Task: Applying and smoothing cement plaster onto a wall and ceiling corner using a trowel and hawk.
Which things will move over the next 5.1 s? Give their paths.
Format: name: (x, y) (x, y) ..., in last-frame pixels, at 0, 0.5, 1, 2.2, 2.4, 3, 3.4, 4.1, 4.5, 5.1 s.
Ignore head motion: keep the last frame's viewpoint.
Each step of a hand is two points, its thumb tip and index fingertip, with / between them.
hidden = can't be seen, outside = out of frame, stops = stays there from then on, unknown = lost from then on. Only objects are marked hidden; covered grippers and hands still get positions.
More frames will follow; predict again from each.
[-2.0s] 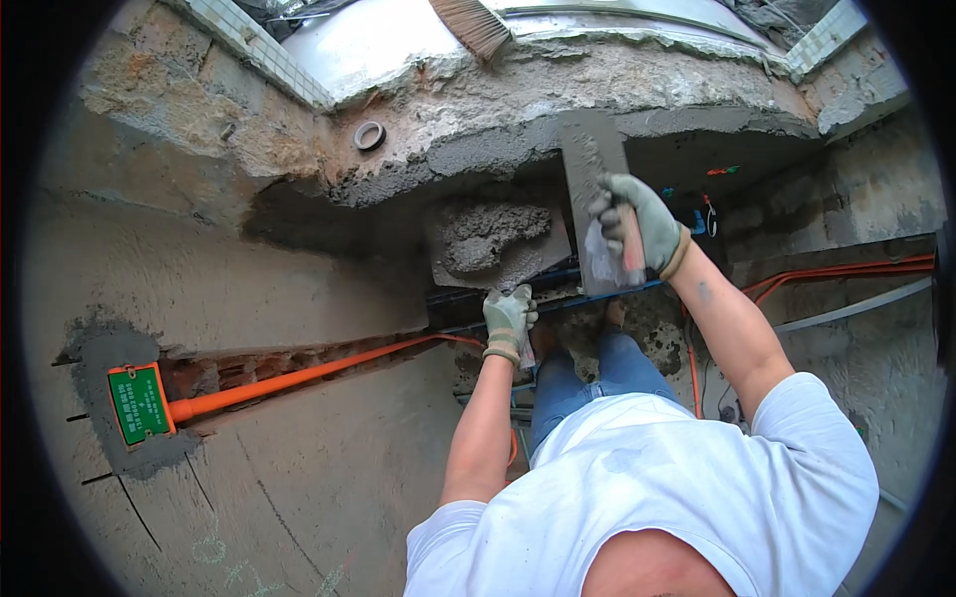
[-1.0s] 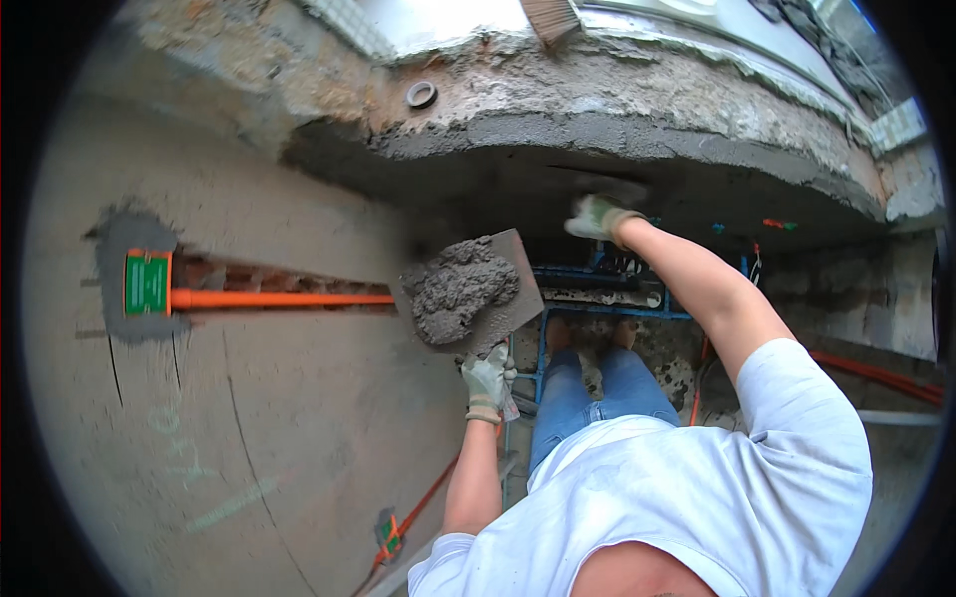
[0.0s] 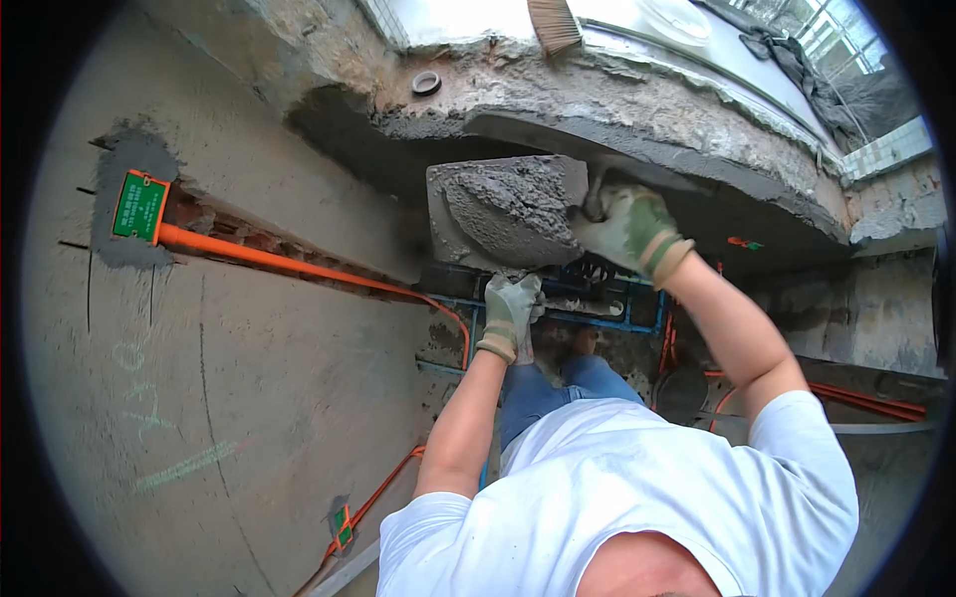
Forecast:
rectangular steel plastering trowel: (635, 176) (504, 134) (440, 179) (491, 182) (521, 164) (651, 200) (658, 219) (615, 144) (600, 193) (631, 203)
flat grey plaster hawk: (505, 213) (502, 246) (437, 264) (447, 268) (443, 272) (475, 258) (533, 210) (519, 269) (491, 248) (493, 257)
left hand: (536, 278)/(530, 285) (499, 312)/(499, 312) (464, 315)/(464, 322) (461, 323)/(459, 329) (457, 325)/(455, 334) (497, 315)/(494, 325) (552, 279)/(549, 286) (532, 333)/(528, 339) (505, 311)/(503, 318) (506, 317)/(502, 324)
right hand: (568, 222)/(590, 220) (513, 182)/(532, 166) (427, 145)/(426, 164) (486, 218)/(498, 234) (474, 202)/(491, 203) (639, 236)/(652, 239) (645, 266)/(658, 262) (594, 189)/(605, 206) (576, 164)/(566, 191) (628, 168)/(616, 192)

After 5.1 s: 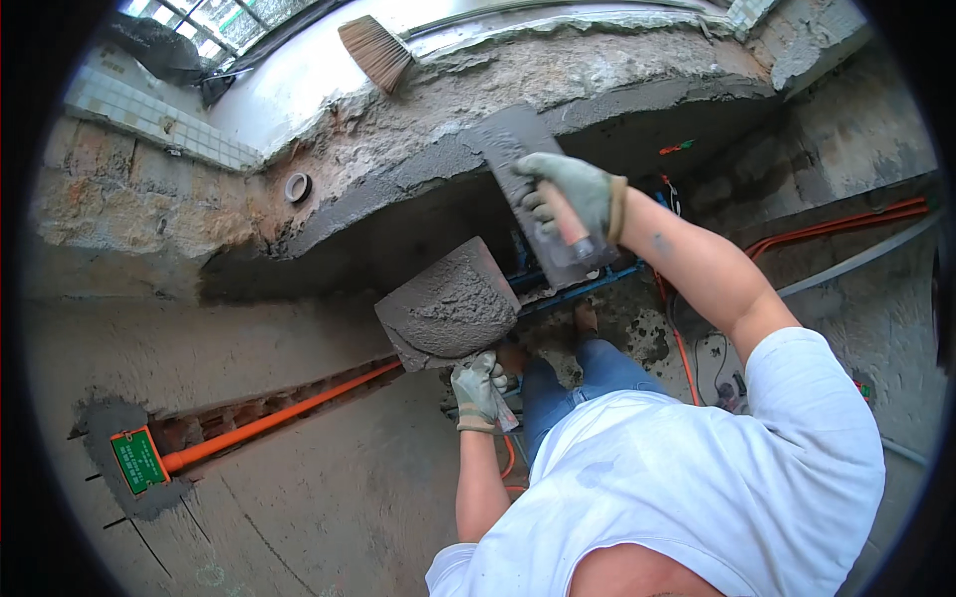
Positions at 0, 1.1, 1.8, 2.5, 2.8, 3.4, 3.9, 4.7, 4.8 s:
rectangular steel plastering trowel: (545, 194) (540, 166) (578, 166) (495, 281) (486, 277) (491, 232) (504, 261) (450, 201) (466, 193)
flat grey plaster hawk: (448, 306) (445, 331) (465, 347) (413, 283) (408, 279) (432, 269) (522, 347) (457, 347) (458, 349)
left hand: (491, 353)/(490, 362) (490, 376)/(492, 381) (524, 381)/(527, 387) (499, 326)/(496, 321) (488, 329)/(488, 321) (477, 329)/(480, 330) (548, 396)/(547, 400) (499, 382)/(503, 389) (499, 385)/(503, 392)
right hand: (523, 161)/(525, 192) (567, 205)/(579, 201) (563, 207)/(568, 195) (533, 319)/(539, 294) (512, 330)/(523, 306) (493, 313)/(513, 288) (502, 277)/(499, 261) (456, 247)/(467, 231) (470, 240)/(481, 227)

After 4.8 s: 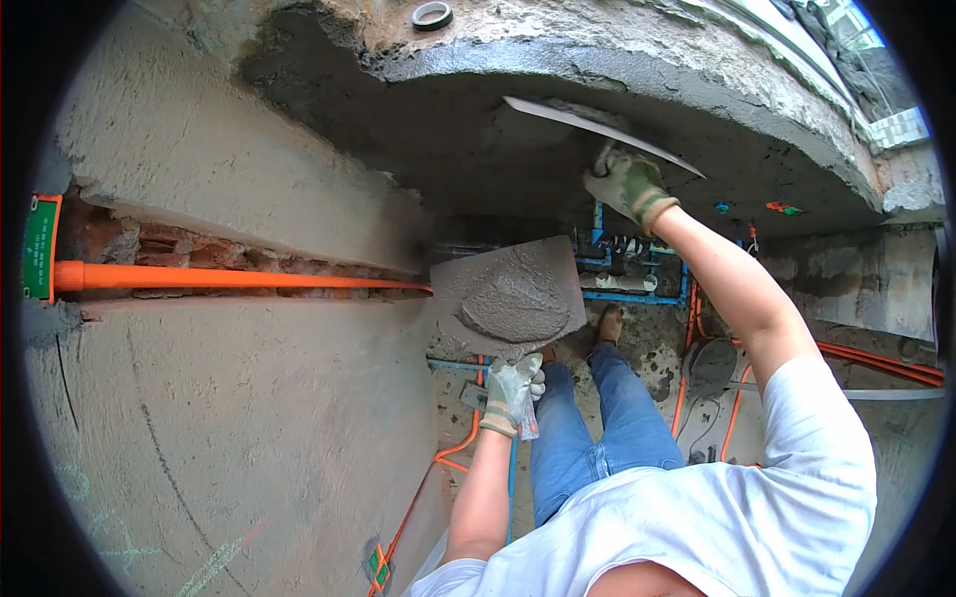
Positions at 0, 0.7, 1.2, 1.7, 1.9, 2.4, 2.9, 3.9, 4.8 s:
rectangular steel plastering trowel: (605, 131) (504, 118) (581, 157) (596, 137) (655, 156) (676, 233) (667, 227) (677, 166) (661, 253)
flat grey plaster hawk: (508, 297) (486, 304) (483, 301) (516, 290) (539, 274) (610, 205) (600, 215) (589, 261) (599, 290)
left hand: (538, 357)/(537, 367) (525, 360)/(526, 369) (525, 355)/(524, 367) (546, 352)/(545, 363) (566, 338)/(567, 350) (630, 279)/(637, 278) (619, 295)/(618, 291) (608, 321)/(603, 329) (617, 325)/(615, 310)
right hand: (587, 180)/(599, 174) (501, 172)/(507, 165) (567, 204)/(581, 197) (575, 184)/(588, 189) (625, 193)/(639, 201) (677, 279)/(681, 271) (661, 286)/(666, 284) (674, 205)/(677, 199) (657, 294)/(664, 284)

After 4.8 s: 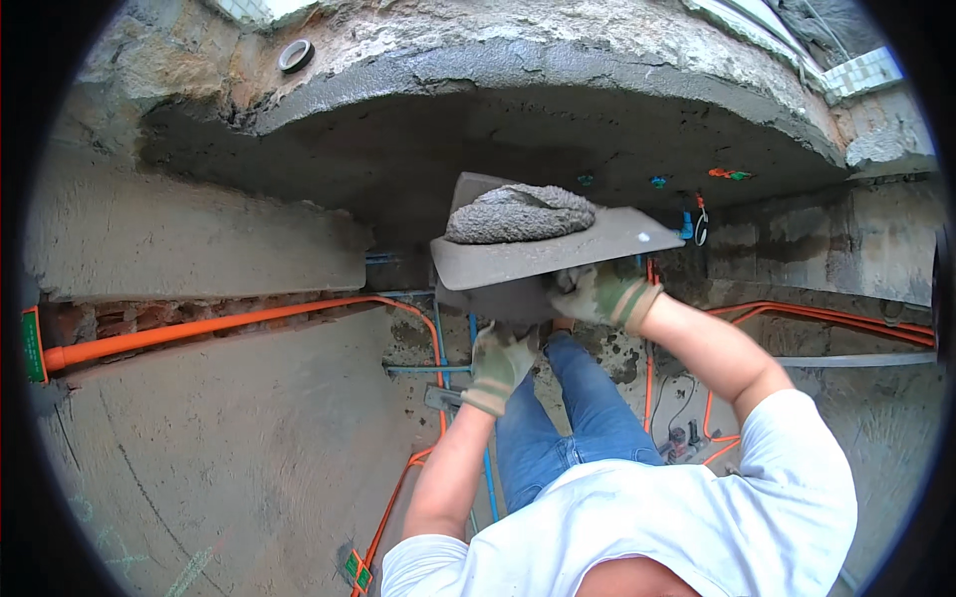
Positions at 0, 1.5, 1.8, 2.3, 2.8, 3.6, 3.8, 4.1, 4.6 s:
rectangular steel plastering trowel: (556, 249) (592, 136) (617, 193) (484, 132) (642, 144) (620, 251) (577, 239) (553, 231) (446, 207)
flat grey plaster hawk: (505, 293) (480, 265) (501, 248) (490, 267) (532, 240) (534, 205) (518, 273) (455, 216) (460, 327)
left hand: (529, 326)/(525, 311) (509, 325)/(506, 330) (530, 306)/(527, 310) (522, 321)/(521, 325) (553, 301)/(551, 305) (569, 296)/(569, 298) (548, 329)/(547, 318) (475, 308)/(476, 309) (475, 383)/(479, 384)
right hand: (554, 295)/(565, 280) (580, 185)/(594, 181) (595, 217)/(595, 196) (477, 189)/(488, 186) (617, 185)/(632, 190) (627, 287)/(627, 259) (578, 293)/(586, 277) (558, 283)/(567, 267) (436, 223)/(441, 198)

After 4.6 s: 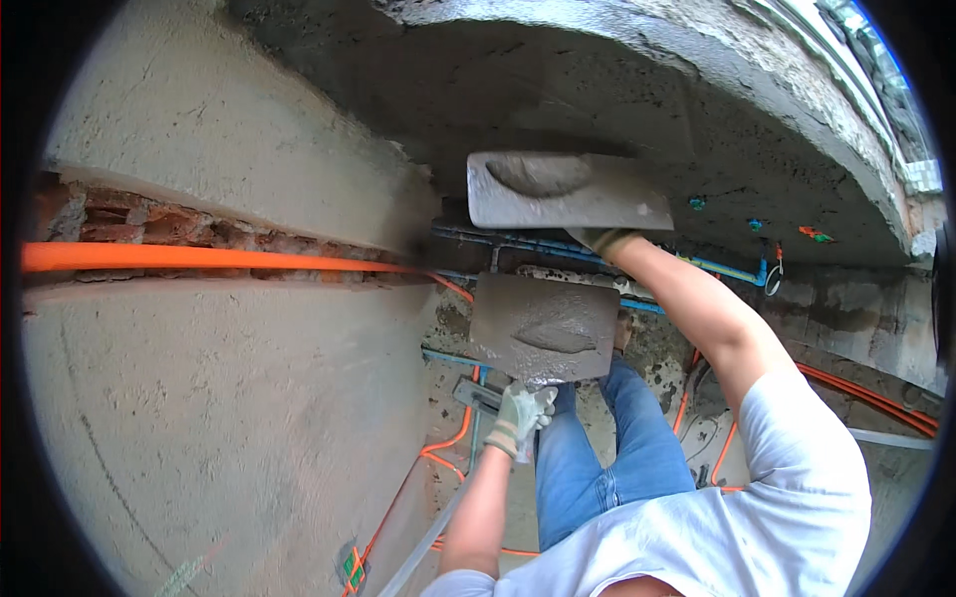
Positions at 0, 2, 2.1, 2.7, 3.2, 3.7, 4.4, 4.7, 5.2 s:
rectangular steel plastering trowel: (568, 191) (638, 219) (612, 238) (494, 117) (554, 103) (556, 133) (605, 274) (623, 282) (596, 201)
flat grey plaster hawk: (544, 325) (532, 208) (514, 310) (477, 334) (490, 295) (496, 309) (532, 221) (545, 221) (518, 337)
left hand: (548, 390)/(549, 392) (536, 320)/(533, 311) (520, 358)/(522, 352) (506, 386)/(512, 393) (521, 351)/(522, 366) (525, 364)/(523, 372) (547, 336)/(551, 319) (533, 317)/(538, 307) (508, 401)/(500, 389)
right hand: (555, 205)/(562, 181) (638, 270)/(639, 239) (606, 272)/(593, 238) (488, 166)/(496, 150) (527, 155)/(541, 146) (547, 185)/(554, 175) (603, 310)/(602, 282) (619, 321)/(620, 300) (591, 216)/(596, 202)

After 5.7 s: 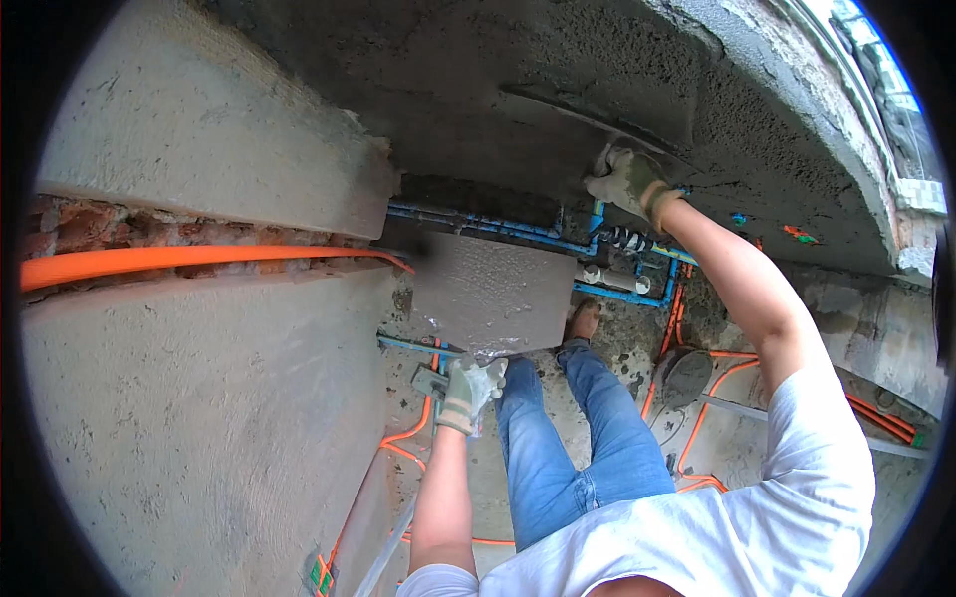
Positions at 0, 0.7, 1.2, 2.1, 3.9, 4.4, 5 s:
rectangular steel plastering trowel: (600, 127) (510, 136) (580, 106) (706, 430) (735, 364) (724, 332) (685, 269)
flat grey plaster hawk: (491, 294) (471, 328) (479, 286) (586, 368) (663, 331) (671, 299) (644, 270)
left hand: (498, 369)/(495, 367) (494, 385)/(489, 385) (504, 346)/(502, 356) (552, 391)/(547, 390) (635, 344)/(630, 343) (652, 338)/(648, 333) (633, 312)/(627, 314)
right hand: (584, 185)/(597, 177) (493, 173)/(502, 160) (556, 167)/(573, 162) (691, 436)/(689, 448) (710, 379)/(712, 387) (691, 353)/(694, 361) (676, 272)/(683, 257)

